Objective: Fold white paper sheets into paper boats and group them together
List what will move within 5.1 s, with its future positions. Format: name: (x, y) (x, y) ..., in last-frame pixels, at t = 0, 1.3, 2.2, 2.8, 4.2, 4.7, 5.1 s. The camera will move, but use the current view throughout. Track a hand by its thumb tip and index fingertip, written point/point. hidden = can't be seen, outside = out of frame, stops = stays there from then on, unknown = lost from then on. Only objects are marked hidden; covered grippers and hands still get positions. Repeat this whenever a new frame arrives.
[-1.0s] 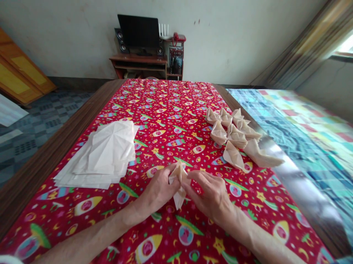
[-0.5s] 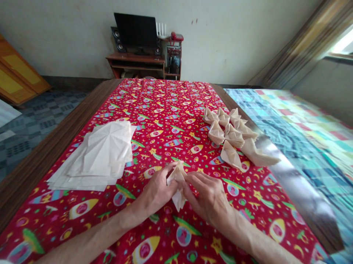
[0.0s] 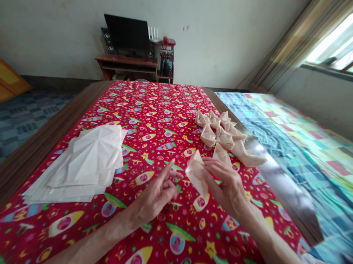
folded paper boat: (198, 175) (225, 158) stops
left hand: (176, 187)/(174, 159) (177, 191)/(188, 189) (176, 193)/(189, 191) (176, 194)/(190, 194) (141, 166)/(153, 159) (121, 162)/(121, 149) (121, 162)/(123, 152)
right hand: (205, 173)/(200, 174) (227, 157)/(233, 166) (228, 168)/(224, 167) (223, 166)/(223, 171) (186, 176)/(191, 183) (183, 172)/(187, 177) (183, 172)/(187, 178)

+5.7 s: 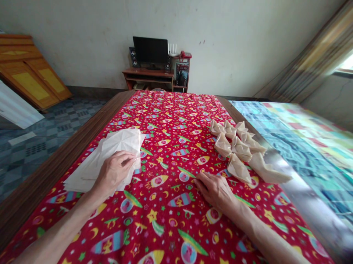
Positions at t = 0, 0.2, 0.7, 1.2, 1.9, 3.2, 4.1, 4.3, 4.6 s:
creased white paper sheet: (120, 150) (120, 150) (121, 149) (120, 150) (121, 149) (122, 147) (122, 150) (126, 152) (132, 157)
left hand: (134, 158)/(136, 160) (134, 158)/(133, 161) (135, 161)/(133, 162) (137, 163)/(134, 159) (137, 163)/(132, 159) (134, 164)/(131, 160) (135, 163)/(131, 165) (141, 169)/(137, 173) (145, 174)/(144, 174)
right hand: (197, 180)/(201, 187) (197, 180)/(200, 187) (197, 180)/(200, 187) (197, 180)/(200, 186) (240, 170)/(239, 170) (278, 180)/(280, 172) (182, 197)/(189, 206) stops

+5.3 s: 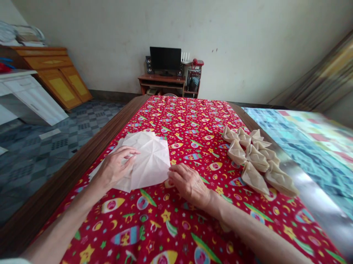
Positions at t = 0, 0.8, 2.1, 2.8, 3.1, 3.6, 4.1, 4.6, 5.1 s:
creased white paper sheet: (150, 161) (187, 186) (191, 181) (190, 178) stops
left hand: (135, 156)/(139, 154) (172, 187)/(185, 178) (176, 189)/(177, 193) (174, 178)/(169, 181) (183, 180)/(196, 175) (193, 196)/(205, 183) (194, 194)/(204, 181) (194, 200)/(205, 184) (193, 198)/(197, 178)
right hand: (171, 179)/(168, 178) (215, 218)/(212, 197) (209, 203)/(206, 207) (206, 179)/(210, 188) (206, 178)/(209, 187) (205, 179)/(209, 187) (205, 179)/(209, 187) (207, 178)/(208, 181) (197, 220)/(193, 192)

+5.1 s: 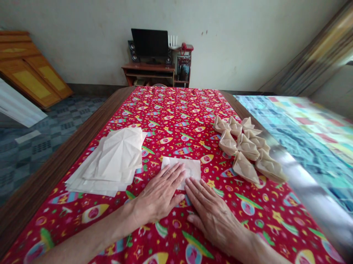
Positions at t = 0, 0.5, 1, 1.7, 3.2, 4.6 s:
left hand: (184, 195)/(188, 173) (186, 213)/(192, 186) (169, 209)/(176, 184) (190, 189)/(191, 166) (161, 175)/(174, 168) (175, 172)/(170, 179)
right hand: (189, 216)/(184, 188) (195, 210)/(189, 189) (199, 203)/(191, 191) (193, 187)/(191, 166) (193, 183)/(183, 181) (198, 173)/(204, 184)

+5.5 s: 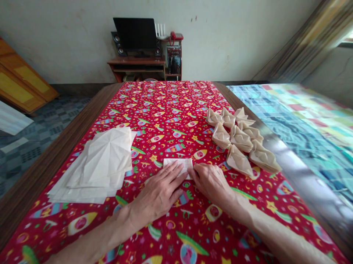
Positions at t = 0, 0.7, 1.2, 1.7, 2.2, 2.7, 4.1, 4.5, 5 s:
left hand: (181, 190)/(188, 174) (182, 192)/(188, 173) (173, 197)/(179, 178) (177, 185)/(180, 165) (161, 199)/(170, 182) (158, 189)/(166, 180) (174, 178)/(169, 185) (176, 182)/(173, 186) (174, 176)/(168, 183)
right hand: (192, 169)/(197, 178) (190, 194)/(181, 177) (189, 199)/(186, 180) (190, 176)/(186, 162) (196, 196)/(187, 181) (190, 180)/(195, 177) (195, 196)/(183, 187) (190, 187)/(187, 186) (190, 185)/(194, 189)

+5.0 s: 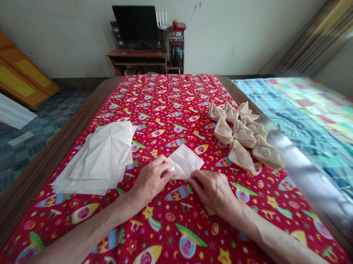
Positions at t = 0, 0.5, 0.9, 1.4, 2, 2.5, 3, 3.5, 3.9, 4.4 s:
creased white paper sheet: (184, 162) (185, 162) (185, 161) (183, 162) (181, 163) (180, 164) (181, 163) (179, 158) (178, 158) (180, 167)
left hand: (175, 170)/(168, 177) (174, 171)/(167, 176) (174, 170)/(168, 173) (176, 177)/(182, 172) (167, 189)/(181, 178) (143, 192)/(165, 179) (169, 186)/(183, 177) (166, 168)/(175, 164) (167, 169)/(178, 164) (164, 181)/(179, 173)
right hand: (191, 180)/(194, 183) (193, 186)/(187, 182) (192, 186)/(188, 184) (190, 185)/(189, 185) (190, 187)/(187, 180) (193, 187)/(189, 181) (198, 179)/(192, 175) (200, 170)/(191, 163) (199, 173)/(192, 169) (187, 190)/(180, 184)

